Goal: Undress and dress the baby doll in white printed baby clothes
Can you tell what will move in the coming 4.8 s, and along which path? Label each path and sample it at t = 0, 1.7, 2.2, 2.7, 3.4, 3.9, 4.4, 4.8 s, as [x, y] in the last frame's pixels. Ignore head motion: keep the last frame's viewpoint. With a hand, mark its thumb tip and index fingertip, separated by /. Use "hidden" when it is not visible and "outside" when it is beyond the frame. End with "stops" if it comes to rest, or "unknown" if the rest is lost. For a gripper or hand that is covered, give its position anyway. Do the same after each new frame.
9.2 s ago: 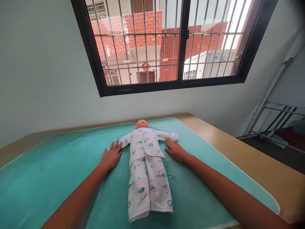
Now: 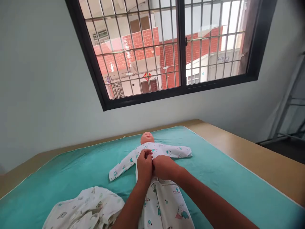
white baby shirt with teal print: [152, 155] [156, 164] [156, 164] [156, 164] [150, 162] [152, 166] [155, 165] [158, 165]
cream printed baby garment: [86, 210] hidden [203, 136] [215, 163] [231, 170] stops
right hand: [155, 169]/[155, 171] [152, 190]/[141, 163] [196, 135]/[193, 122] [201, 152]/[203, 147] [153, 170]/[160, 174] [152, 165]/[162, 167] [154, 167]/[160, 171] [158, 161]/[161, 164]

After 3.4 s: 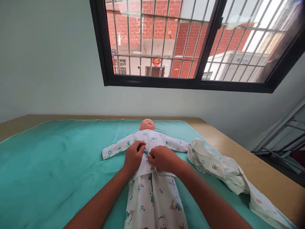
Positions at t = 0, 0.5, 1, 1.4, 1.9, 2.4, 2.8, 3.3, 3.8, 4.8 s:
white baby shirt with teal print: [148, 150] [150, 155] [154, 155] [157, 155] [154, 156] [153, 156] [155, 155] [155, 155] [154, 153] [154, 148]
left hand: [143, 147]/[145, 146] outside/[120, 204] [113, 198]/[117, 190] [157, 149]/[156, 151] [155, 149]/[154, 152] [153, 149]/[153, 152] [156, 155]/[155, 151] [153, 151]/[153, 154] [153, 150]/[152, 154] [142, 149]/[142, 151]
right hand: [150, 159]/[157, 164] [150, 154]/[161, 158] [153, 156]/[158, 161] [158, 151]/[159, 154] [156, 155]/[157, 154] [154, 157]/[157, 161] [159, 152]/[159, 154] [154, 154]/[158, 155] [156, 151]/[156, 152] [164, 151]/[162, 150]

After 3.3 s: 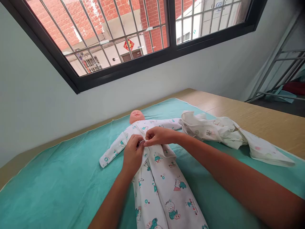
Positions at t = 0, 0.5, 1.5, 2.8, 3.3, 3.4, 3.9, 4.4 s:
white baby shirt with teal print: [148, 144] [146, 143] [145, 137] [145, 132] [143, 133] [144, 133] [142, 132] [140, 133]
left hand: [144, 141]/[145, 144] [144, 141]/[144, 144] [134, 144]/[133, 146] [140, 131]/[143, 132] [139, 131]/[142, 132] [139, 131]/[142, 132] [136, 131]/[137, 131] [134, 128]/[137, 128]
right hand: [145, 144]/[151, 143] [148, 140]/[148, 141] [157, 137]/[154, 136] [143, 131]/[143, 131] [142, 130]/[143, 131] [143, 130]/[143, 131] [145, 130]/[146, 129] [138, 124]/[140, 125]

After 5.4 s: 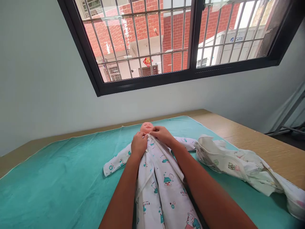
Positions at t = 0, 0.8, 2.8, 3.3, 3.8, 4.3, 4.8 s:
baby doll: [149, 135] [149, 135] hidden [148, 147] [155, 144] [151, 142] [141, 144]
white baby shirt with teal print: [150, 143] [172, 154] [125, 174] [177, 158] [180, 155] [183, 156] [176, 159]
left hand: [147, 135]/[148, 137] [121, 146]/[122, 143] [101, 163]/[105, 161] [129, 151]/[133, 147] [167, 143]/[166, 140] [167, 145]/[166, 137] [149, 138]/[150, 137]
right hand: [152, 134]/[152, 135] [180, 131]/[178, 131] unknown

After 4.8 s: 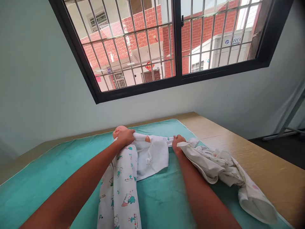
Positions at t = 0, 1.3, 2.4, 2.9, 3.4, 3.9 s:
baby doll: [123, 144] [131, 143] [126, 156] stops
white baby shirt with teal print: [152, 156] [157, 159] [137, 168] stops
white baby pants with teal print: [120, 192] [120, 192] outside [115, 225] outside outside
left hand: [130, 138]/[133, 138] [147, 145]/[148, 142] [111, 191]/[114, 174] [105, 184]/[102, 186] outside/[112, 194] outside/[114, 222]
right hand: [176, 136]/[175, 139] [166, 138]/[168, 141] [135, 176]/[140, 176] [135, 184]/[140, 187] outside/[131, 196] outside/[129, 224]

